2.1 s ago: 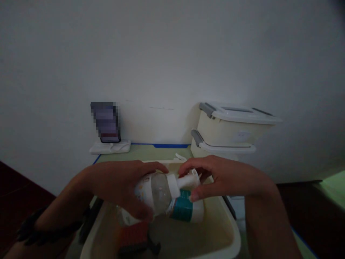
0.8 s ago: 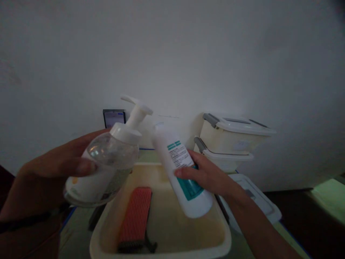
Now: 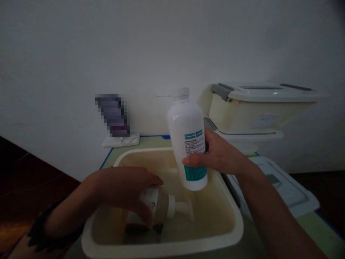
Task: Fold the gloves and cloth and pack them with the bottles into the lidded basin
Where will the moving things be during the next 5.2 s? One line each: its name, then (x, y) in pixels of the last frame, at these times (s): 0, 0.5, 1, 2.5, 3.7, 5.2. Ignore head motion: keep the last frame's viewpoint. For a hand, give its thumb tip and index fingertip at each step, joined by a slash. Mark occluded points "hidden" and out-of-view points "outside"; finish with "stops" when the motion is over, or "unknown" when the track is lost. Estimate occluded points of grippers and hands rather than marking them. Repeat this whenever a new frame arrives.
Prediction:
white bottle with teal label: (188, 142) (164, 159) (163, 180) (162, 179) (151, 182) (151, 182)
open cream plastic basin: (163, 205) (163, 205) (163, 205) (163, 205) (158, 202) (133, 188)
right hand: (182, 163)/(183, 138) (170, 185)/(167, 152) (167, 197)/(162, 176) (180, 189)/(182, 172) (181, 155)/(183, 152) (189, 161)/(187, 154)

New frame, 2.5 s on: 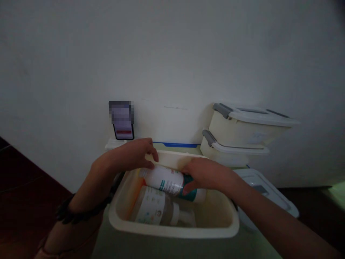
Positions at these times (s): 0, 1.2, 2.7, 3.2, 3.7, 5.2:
open cream plastic basin: (174, 197) (166, 203) (140, 191) (149, 190) (161, 177) (177, 165)
white spray trigger with tube: hidden hidden hidden (219, 153) (198, 149) (201, 212)
left hand: (152, 166)/(157, 163) (146, 156)/(152, 151) (141, 163)/(146, 160) (143, 167)/(147, 155) (139, 146)/(137, 148) (150, 144)/(147, 148)
right hand: (186, 194)/(186, 178) (187, 162)/(187, 159) (190, 168)/(189, 162) (219, 160)/(218, 165) (201, 156)/(201, 157) (205, 205)/(202, 193)

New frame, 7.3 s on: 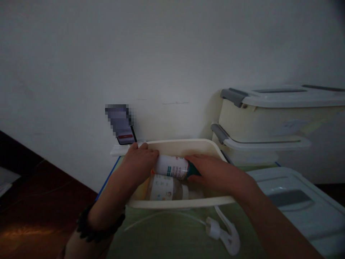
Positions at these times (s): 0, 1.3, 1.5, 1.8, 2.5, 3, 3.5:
left hand: (146, 166)/(155, 161) (146, 161)/(155, 162) (147, 159)/(155, 161) (148, 159)/(155, 161) (153, 164)/(167, 156) (166, 166)/(165, 158) (166, 166)/(164, 159)
right hand: (190, 178)/(184, 165) (191, 178)/(186, 163) (192, 178)/(186, 164) (192, 178)/(185, 164) (193, 174)/(189, 166) (194, 173)/(190, 166) (191, 171)/(190, 167)

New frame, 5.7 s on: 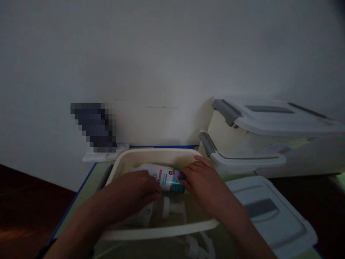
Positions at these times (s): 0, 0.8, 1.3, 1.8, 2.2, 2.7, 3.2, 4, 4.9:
white bottle with teal label: (163, 178) (159, 172) (161, 178) (160, 202) stops
white spray trigger with tube: (192, 247) (192, 247) (191, 248) (185, 211) (182, 188) (177, 191) (173, 190) (197, 181) (188, 188)
left hand: (158, 192)/(160, 197) (173, 221)/(182, 223) (166, 247)/(176, 239) (155, 216)/(159, 214) (162, 197)/(164, 199) (161, 203)/(164, 192) (167, 205)/(174, 173) (149, 171)/(154, 156) (146, 165)/(154, 155)
right hand: (182, 179)/(181, 179) (179, 166)/(177, 170) (178, 169)/(177, 171) (221, 179)/(184, 185) (192, 205)/(187, 172) (194, 207)/(184, 181) (204, 210)/(184, 188) (229, 199)/(195, 173) (203, 215)/(200, 148)

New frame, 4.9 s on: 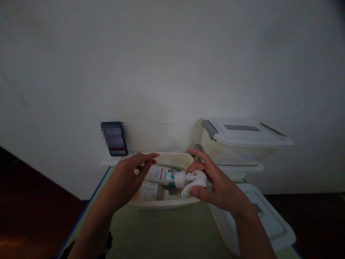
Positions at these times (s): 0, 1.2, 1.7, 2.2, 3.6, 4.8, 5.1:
white spray trigger with tube: (181, 180) (184, 170) (184, 169) (186, 171) (177, 169) (174, 174) (172, 175)
left hand: (154, 163)/(159, 158) (147, 172)/(168, 168) (141, 171)/(162, 166) (163, 185)/(168, 171) (163, 175)/(163, 167) (161, 173)/(165, 172) (161, 175)/(163, 175)
right hand: (188, 192)/(189, 153) (196, 150)/(188, 163) (198, 150)/(189, 162) (201, 151)/(189, 163) (193, 159)/(184, 164) (186, 165)/(181, 167) (185, 166)/(180, 169)

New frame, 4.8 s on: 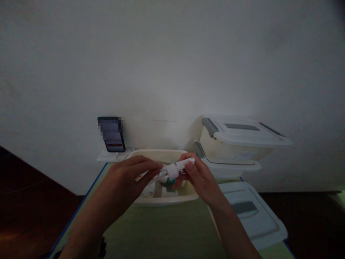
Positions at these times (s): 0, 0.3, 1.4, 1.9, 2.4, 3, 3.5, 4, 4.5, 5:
white spray trigger with tube: (172, 171) (171, 173) (178, 174) (179, 173) (176, 171) (168, 179) (174, 177) (175, 172) (176, 177) (177, 176)
left hand: (160, 170)/(163, 169) (159, 172)/(162, 172) (169, 177)/(170, 177) (165, 178)/(169, 176) (165, 171)/(165, 172) (157, 175)/(160, 179) (164, 172)/(163, 173) (164, 177)/(164, 178) (162, 174)/(162, 172) (166, 182)/(159, 194)
right hand: (185, 162)/(180, 165) (184, 163)/(179, 166) (188, 158)/(185, 169) (190, 158)/(180, 162) (188, 158)/(180, 159) (172, 182)/(168, 174) (168, 185)/(165, 172) (169, 177)/(166, 170) (170, 183)/(168, 175) (173, 190)/(172, 169)

